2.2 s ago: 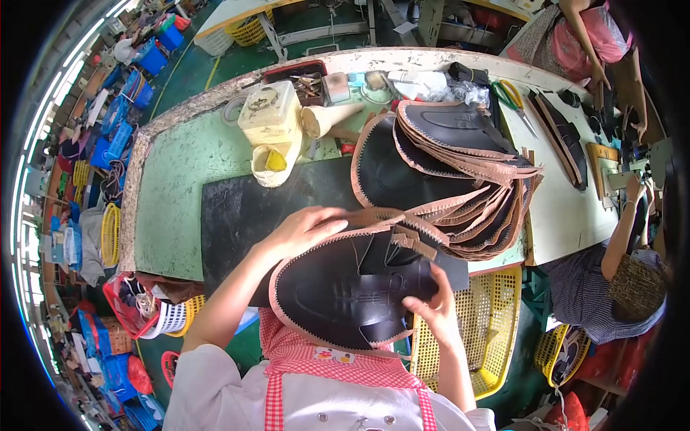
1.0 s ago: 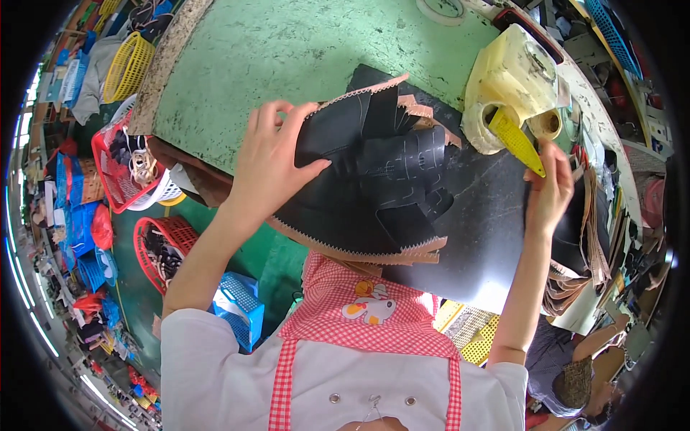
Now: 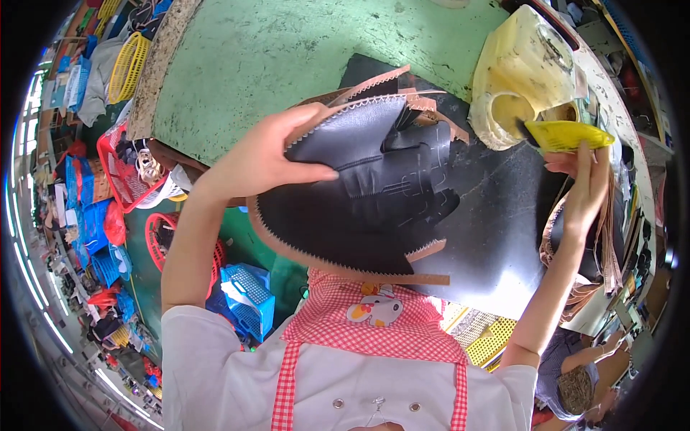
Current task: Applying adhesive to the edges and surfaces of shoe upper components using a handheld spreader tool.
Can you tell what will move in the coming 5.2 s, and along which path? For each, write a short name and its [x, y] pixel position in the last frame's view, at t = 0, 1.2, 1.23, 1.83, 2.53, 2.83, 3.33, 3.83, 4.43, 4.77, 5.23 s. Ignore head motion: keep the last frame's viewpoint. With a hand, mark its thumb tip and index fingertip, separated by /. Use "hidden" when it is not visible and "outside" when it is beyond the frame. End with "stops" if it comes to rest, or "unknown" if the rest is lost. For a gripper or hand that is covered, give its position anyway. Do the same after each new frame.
yellow glue spreader brush: [565, 136] [465, 187] [476, 184] [558, 191] [559, 188] [472, 197] [498, 198] [442, 215] [528, 204] [529, 202] [533, 211]
black shoe upper with tan trim: [356, 189] [356, 192] [354, 192] [231, 26] [231, 26] [231, 26] [231, 26] hidden hidden hidden hidden
black shoe upper with tan trim: hidden hidden hidden [365, 177] [359, 183] [352, 183] [323, 144] [217, 68] [217, 68] hidden hidden
black shoe upper with tan trim: hidden hidden hidden hidden hidden hidden hidden [349, 190] [330, 145] [213, 67] [213, 67]
left hand: [329, 178]/[340, 120] [334, 171]/[343, 120] [333, 170]/[342, 119] [292, 73]/[270, 53] [319, 162]/[323, 121] [308, 155]/[320, 109] [257, 115]/[261, 67] [306, 144]/[302, 108] [251, 90]/[253, 81] [306, 121]/[310, 101] [309, 122]/[305, 110]
right hand: [593, 148]/[586, 139] [479, 191]/[479, 180] [487, 189]/[487, 178] [552, 195]/[562, 179] [553, 190]/[563, 173] [469, 200]/[475, 189] [495, 204]/[499, 193] [456, 211]/[456, 205] [524, 210]/[540, 191] [525, 208]/[544, 188] [529, 213]/[545, 197]

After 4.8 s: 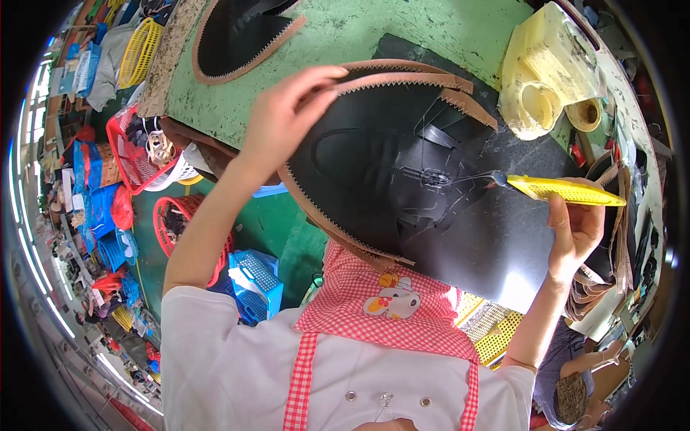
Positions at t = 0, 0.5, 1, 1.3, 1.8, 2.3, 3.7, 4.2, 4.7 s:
yellow glue spreader brush: [561, 191] [563, 200] [568, 212] [500, 195] [473, 190] [521, 203] [465, 193] [547, 229] [469, 207]
black shoe upper with tan trim: [377, 167] [380, 166] [243, 56] [223, 43] [223, 43] [223, 43] [223, 43] hidden hidden
black shoe upper with tan trim: hidden hidden [383, 166] [383, 166] [379, 166] [442, 5] hidden hidden hidden
black shoe upper with tan trim: hidden hidden hidden hidden hidden hidden [387, 154] [276, 67] [234, 54]
left hand: [336, 97]/[342, 76] [338, 99]/[334, 87] [167, 31]/[171, 17] [324, 89]/[324, 55] [347, 104]/[337, 81] outside [368, 87]/[367, 52] [203, 25]/[205, 16] [335, 124]/[324, 95]
right hand: [552, 199]/[570, 180] [555, 204]/[571, 190] [557, 214]/[573, 198] [495, 196]/[504, 187] [479, 194]/[481, 185] [514, 207]/[525, 197] [464, 201]/[469, 192] [532, 235]/[552, 216] [477, 214]/[476, 203]

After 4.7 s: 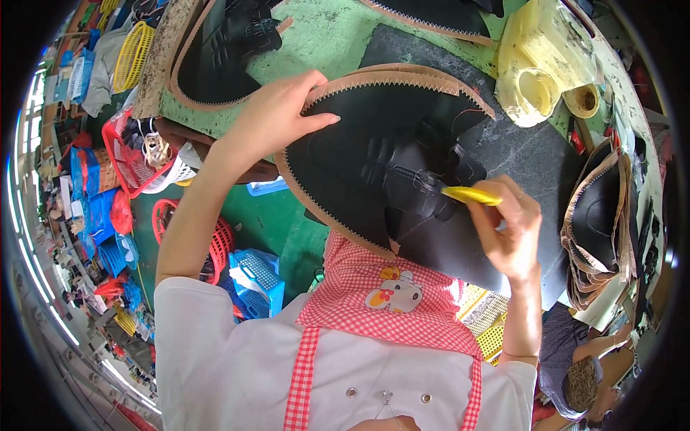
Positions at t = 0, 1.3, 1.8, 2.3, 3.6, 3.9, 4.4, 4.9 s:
yellow glue spreader brush: [469, 195] [498, 202] [583, 106] [562, 79] [562, 79] [562, 79] [562, 79] [569, 87]
black shoe upper with tan trim: [377, 162] [432, 15] hidden hidden hidden hidden hidden hidden
black shoe upper with tan trim: hidden [399, 147] [438, 6] outside outside stops
black shoe upper with tan trim: hidden hidden hidden hidden [532, 238] [540, 244] [504, 267] [390, 175]
left hand: [329, 117]/[318, 88] [372, 97]/[375, 56] outside [380, 7]/outside [529, 226]/[535, 195] [537, 235]/[542, 200] [494, 229]/[509, 187] [365, 116]/[390, 71]
right hand: [478, 202]/[476, 191] [500, 208]/[501, 201] [571, 117]/[582, 117] [611, 229]/[639, 205] [598, 225]/[613, 223] [596, 234]/[607, 227] [538, 293]/[562, 253] [578, 95]/[584, 93]

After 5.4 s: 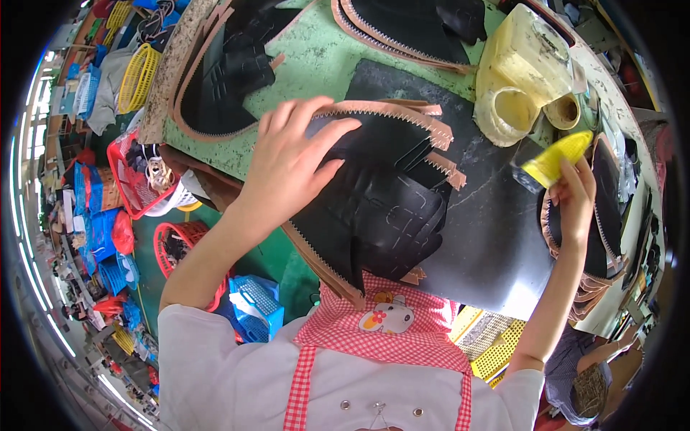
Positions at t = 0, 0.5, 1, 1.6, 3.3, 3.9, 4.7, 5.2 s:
yellow glue spreader brush: [554, 161] [464, 236] [535, 248] [473, 240] [493, 270] [491, 275] [470, 271] [458, 269]
black shoe upper with tan trim: [372, 194] [370, 203] [371, 138] [424, 50] hidden hidden hidden hidden
black shoe upper with tan trim: hidden hidden [358, 241] [358, 201] hidden hidden hidden hidden
left hand: [334, 166]/[351, 123] [339, 163]/[363, 118] [375, 44]/[384, 8] [343, 134]/[354, 102] outside [358, 125]/[357, 107] [386, 81]/[391, 63] [352, 133]/[359, 108]
right hand: [569, 156]/[563, 151] [457, 243]/[461, 237] [513, 260]/[534, 240] [464, 247]/[466, 242] [478, 271]/[492, 264] [474, 276]/[485, 271] [456, 269]/[467, 264] [447, 273]/[447, 266]

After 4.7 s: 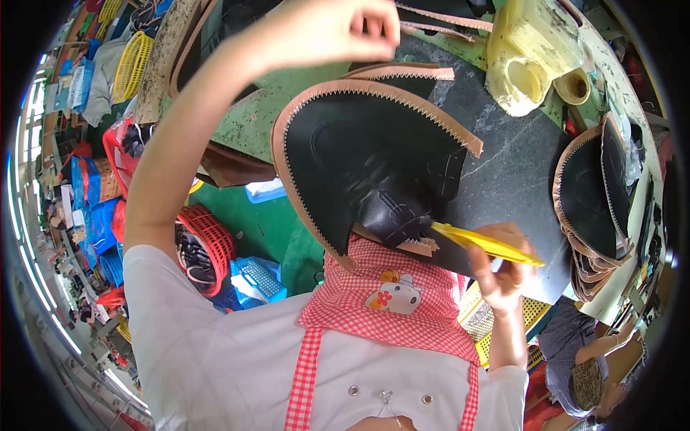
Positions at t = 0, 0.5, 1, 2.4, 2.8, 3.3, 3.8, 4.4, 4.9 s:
yellow glue spreader brush: [485, 244] [470, 245] [532, 243] [511, 207] [493, 169] [526, 199] [508, 184] [534, 193] [474, 175]
black shoe upper with tan trim: [372, 167] [369, 176] [398, 87] hidden hidden hidden hidden hidden hidden
black shoe upper with tan trim: hidden hidden [359, 205] [432, 27] [415, 17] [415, 17] hidden hidden hidden
black shoe upper with tan trim: hidden hidden hidden [376, 156] [369, 154] [376, 162] outside [388, 1] hidden
black shoe upper with tan trim: hidden hidden hidden hidden hidden hidden [370, 154] [377, 140] [401, 7]
left hand: [390, 48]/[394, 29] [353, 103]/[361, 77] outside outside [347, 97]/[346, 68] [360, 85]/[350, 75] outside [350, 56]/[343, 48] [347, 55]/[342, 32]
right hand: [469, 243]/[481, 237] [460, 247]/[460, 240] [514, 249]/[527, 244] [498, 215]/[507, 208] [488, 177]/[490, 167] [511, 198]/[518, 195] [495, 185]/[501, 178] [522, 197]/[528, 190] [476, 181]/[476, 171]

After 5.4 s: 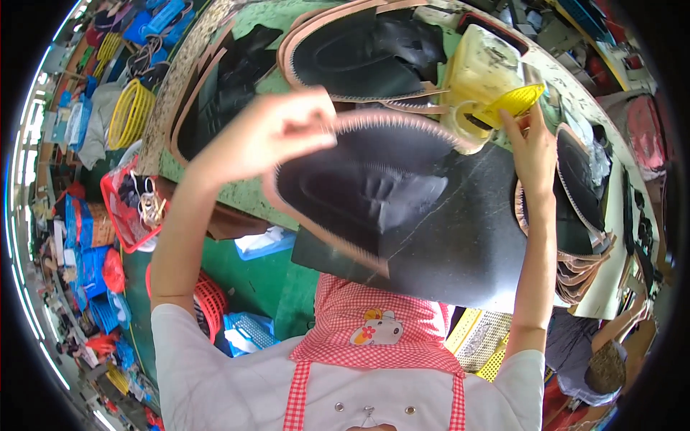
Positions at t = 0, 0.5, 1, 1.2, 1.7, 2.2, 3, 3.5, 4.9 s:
yellow glue spreader brush: [507, 107] [505, 101] [505, 101] [505, 101] [505, 101] [505, 101] [505, 101] [505, 101] [450, 189]
black shoe upper with tan trim: [361, 183] [350, 30] [350, 19] stops
stack of black shoe uppers: [569, 210] [556, 194] [552, 199] [543, 215] [546, 219] [541, 230] [529, 251] [452, 281] [362, 194]
left hand: [324, 136]/[315, 125] [327, 107]/[365, 61] [386, 150]/[422, 140] [482, 214]/[503, 172] [532, 184]/[545, 153] [528, 187]/[535, 152] [511, 238]/[527, 174] [454, 263]/[465, 185] [336, 186]/[343, 123]
right hand: [508, 113]/[522, 114] [560, 209]/[574, 163] [569, 236]/[567, 216] [596, 209]/[596, 209] [585, 187]/[584, 184] [581, 200]/[586, 203] [557, 263]/[566, 243] [487, 311]/[496, 265] [461, 198]/[459, 189]

